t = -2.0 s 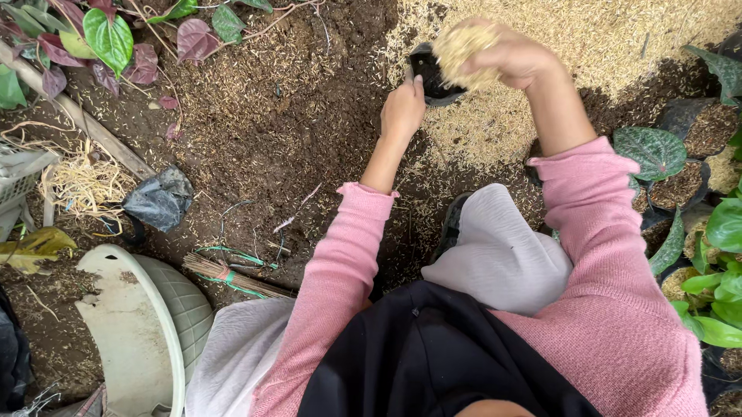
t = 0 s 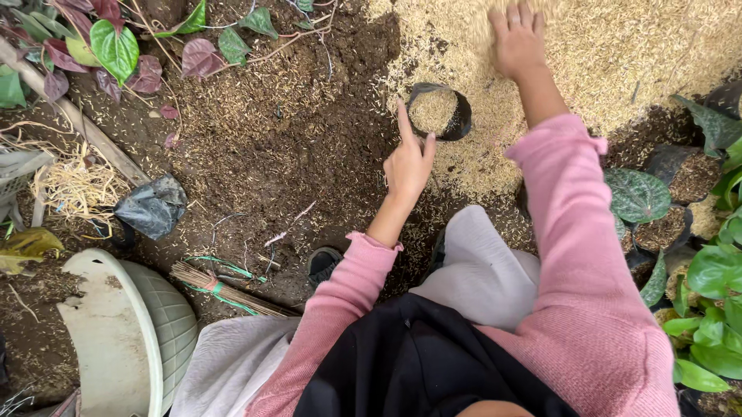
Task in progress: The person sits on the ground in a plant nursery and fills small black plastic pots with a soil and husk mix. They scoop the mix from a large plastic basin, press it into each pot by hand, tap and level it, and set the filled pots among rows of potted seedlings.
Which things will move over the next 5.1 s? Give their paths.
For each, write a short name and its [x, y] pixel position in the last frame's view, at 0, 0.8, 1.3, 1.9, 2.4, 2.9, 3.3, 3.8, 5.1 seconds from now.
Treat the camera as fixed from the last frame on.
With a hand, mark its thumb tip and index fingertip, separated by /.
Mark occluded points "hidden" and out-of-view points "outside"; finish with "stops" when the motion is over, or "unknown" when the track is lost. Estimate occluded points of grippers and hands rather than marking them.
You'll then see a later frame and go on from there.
small black plastic bag pot: [439, 112] [439, 112] [439, 112] [438, 100] [442, 97] [436, 107] [434, 109] [440, 112] [433, 114]
left hand: [430, 136]/[391, 104] [421, 155]/[394, 124] [433, 136]/[427, 117] [427, 131]/[425, 130] [426, 135]/[423, 134] [450, 146]/[449, 130] [436, 144]/[441, 139] [440, 147]/[441, 135] [439, 147]/[438, 143]

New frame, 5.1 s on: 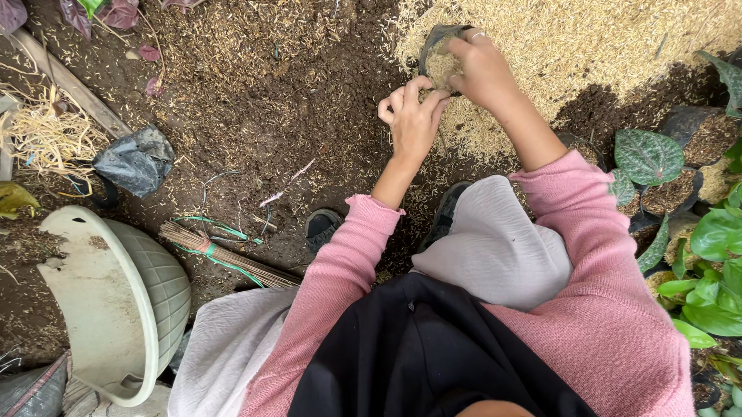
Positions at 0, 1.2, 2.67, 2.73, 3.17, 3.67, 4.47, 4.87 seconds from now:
broken pale green plastic basin: [114, 302] [114, 302] [114, 302] [114, 302] [114, 302] [114, 302] [169, 283] [176, 254]
left hand: [445, 103]/[445, 98] [423, 122]/[425, 115] [418, 136]/[425, 128] [418, 137]/[426, 128] [446, 127]/[458, 120] [364, 165]/[379, 143] [195, 291]/[207, 281] [250, 281]/[243, 280]
right hand: [446, 81]/[442, 50] [453, 66]/[444, 55] [460, 80]/[454, 67] [462, 78]/[451, 65] [540, 47]/[536, 52] outside [274, 98]/[263, 88] [260, 153]/[253, 150]

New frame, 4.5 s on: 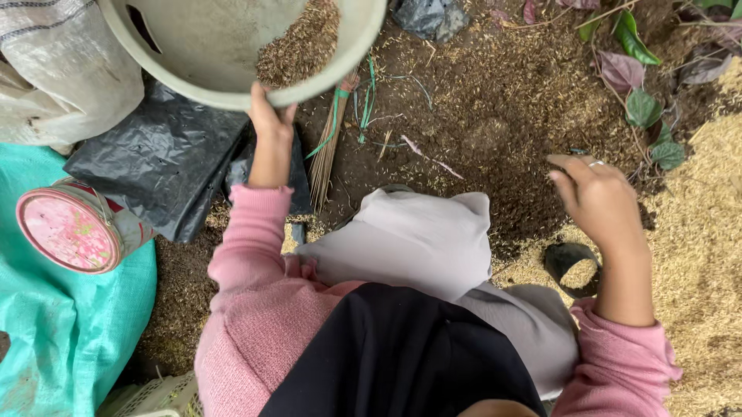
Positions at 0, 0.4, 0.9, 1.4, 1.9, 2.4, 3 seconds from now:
broken pale green plastic basin: [241, 29] [287, 37] [339, 70] [323, 14] [336, 31] [362, 38] [354, 42]
left hand: [254, 72]/[265, 79] [291, 135]/[284, 123] [325, 160]/[322, 154] [291, 155]/[298, 159] [318, 149]/[318, 152] [331, 148]/[327, 142] [327, 154]/[324, 148]
right hand: [550, 174]/[552, 161] [480, 153]/[475, 143] [394, 109]/[424, 77] [554, 244]/[574, 239] [516, 175]/[525, 159] [357, 86]/[388, 54] [330, 95]/[344, 63]

